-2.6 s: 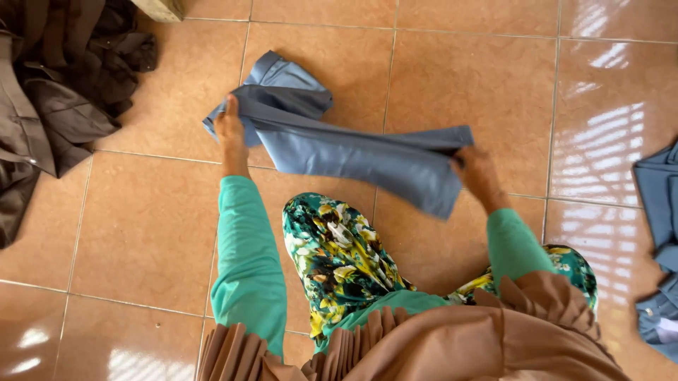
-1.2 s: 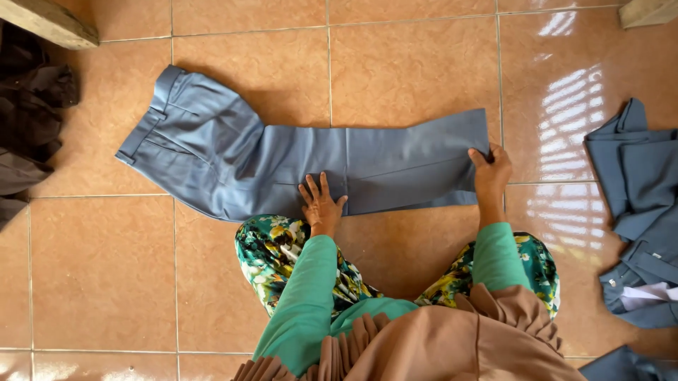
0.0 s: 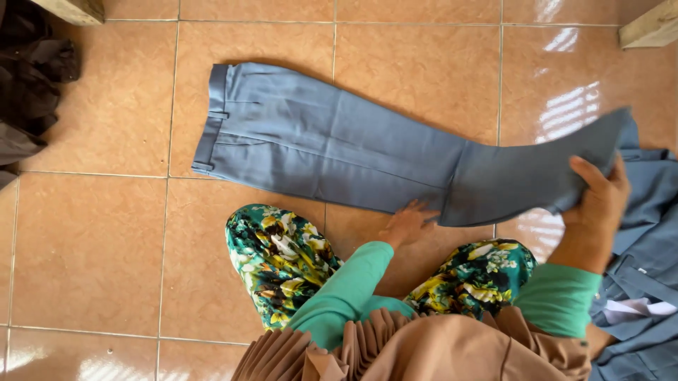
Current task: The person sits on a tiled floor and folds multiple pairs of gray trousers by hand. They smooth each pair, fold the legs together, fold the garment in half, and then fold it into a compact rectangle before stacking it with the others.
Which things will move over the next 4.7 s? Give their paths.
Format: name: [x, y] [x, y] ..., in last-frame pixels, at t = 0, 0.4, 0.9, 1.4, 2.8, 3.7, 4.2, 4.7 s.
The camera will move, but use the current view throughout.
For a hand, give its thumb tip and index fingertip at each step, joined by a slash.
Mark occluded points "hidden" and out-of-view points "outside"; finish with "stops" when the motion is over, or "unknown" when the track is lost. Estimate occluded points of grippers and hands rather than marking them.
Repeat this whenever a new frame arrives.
gray-blue trousers: [381, 153] [331, 139] [330, 140] [407, 163] [335, 173] [376, 158] [333, 161] [188, 217]
left hand: [430, 220]/[436, 210] [331, 156]/[332, 158] [335, 185]/[332, 166] [403, 200]/[406, 188] [318, 193]/[315, 189] [373, 208]/[359, 208] [260, 200]/[254, 183] [164, 281]/[145, 279]
right hand: [566, 159]/[588, 143] [416, 156]/[432, 138] [436, 186]/[456, 174] [451, 160]/[473, 136] [384, 231]/[377, 207] [395, 206]/[397, 206] [367, 131]/[368, 121] [215, 170]/[231, 149]

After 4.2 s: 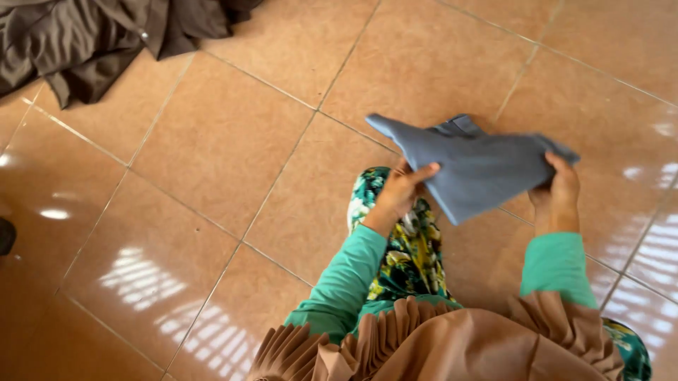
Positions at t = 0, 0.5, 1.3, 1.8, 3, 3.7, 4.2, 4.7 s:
gray-blue trousers: [477, 167] [283, 142] [285, 136] [564, 193] stops
gray-blue trousers: hidden hidden hidden hidden outside outside outside [672, 319]
left hand: [436, 168]/[429, 152] [285, 197]/[264, 187] [322, 168]/[308, 150] [369, 141]/[356, 119] [626, 295]/[639, 274] outside [559, 239]/[563, 212] [647, 207]/[645, 197]
right hand: [543, 155]/[548, 146] [364, 124]/[382, 113] [345, 156]/[343, 130] [393, 147]/[401, 119] [633, 313]/[671, 318] outside [643, 235]/[648, 229] outside

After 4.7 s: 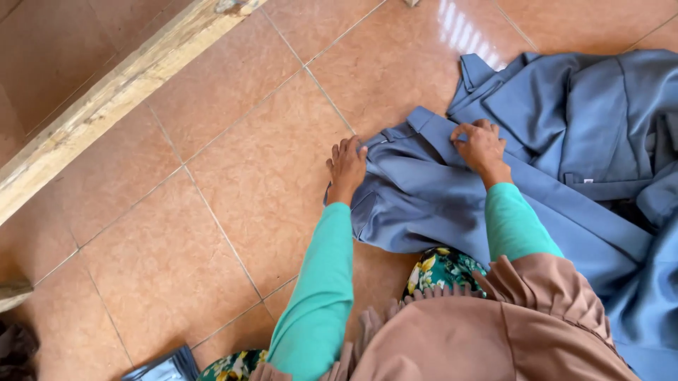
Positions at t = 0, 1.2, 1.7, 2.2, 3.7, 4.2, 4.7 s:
gray-blue trousers: [466, 196] [529, 274] [482, 238] [404, 192] [246, 265] [242, 277] [238, 278]
left hand: [363, 149]/[358, 141] [383, 233]/[383, 210] [374, 165]/[367, 157] [277, 185]/[295, 182] [198, 322]/[196, 299] [270, 296]/[269, 309] [254, 291]/[264, 290]
right hand: [455, 142]/[455, 136] [419, 247]/[422, 236] [536, 231]/[549, 224] [501, 206]/[496, 199] [324, 273]/[325, 276] [345, 243]/[344, 246] [347, 257]/[353, 255]

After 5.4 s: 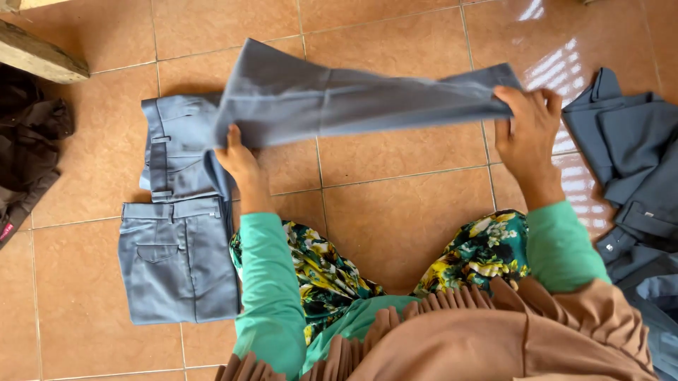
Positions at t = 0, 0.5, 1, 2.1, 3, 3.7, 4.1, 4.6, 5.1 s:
gray-blue trousers: [323, 106] [322, 154] [323, 150] [317, 149] [317, 147] [346, 154] [346, 153] [344, 150] [338, 148]
left hand: [234, 129]/[227, 126] [314, 186]/[310, 204] [293, 155]/[285, 164] [306, 187]/[269, 187] [354, 185]/[349, 165] [444, 207]/[446, 203] [290, 194]/[274, 193] [229, 175]/[227, 179] [217, 149]/[210, 148]
right hand: [506, 115]/[489, 98] [486, 195]/[469, 181] [481, 180]/[503, 170] [457, 177]/[476, 177] [460, 172]/[480, 158] [453, 141]/[470, 113] [410, 166]/[422, 147] [419, 190]/[426, 172] [418, 194]/[427, 174]

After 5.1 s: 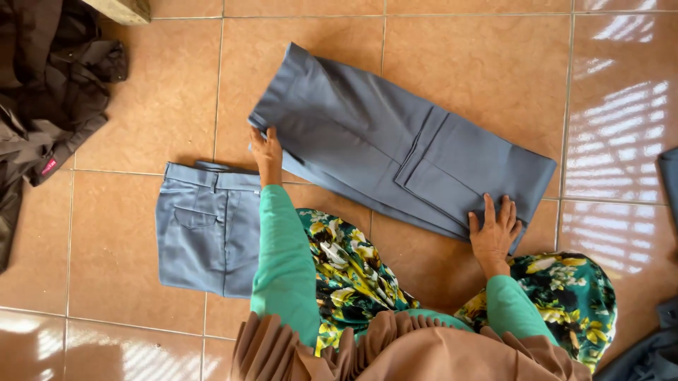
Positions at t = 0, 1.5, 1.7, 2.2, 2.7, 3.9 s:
gray-blue trousers: [397, 148] [365, 165] [371, 164] [424, 164] [438, 163] [433, 168]
left hand: [270, 124]/[261, 122] [361, 198]/[365, 175] [372, 195]/[378, 173] [391, 187]/[395, 172] [299, 163]/[292, 158] [411, 228]/[419, 220]
right hand: [471, 213]/[488, 195] [486, 180]/[497, 178] [495, 181]/[503, 176] [544, 207]/[566, 199] [469, 202]/[483, 182] [459, 236]/[451, 225]

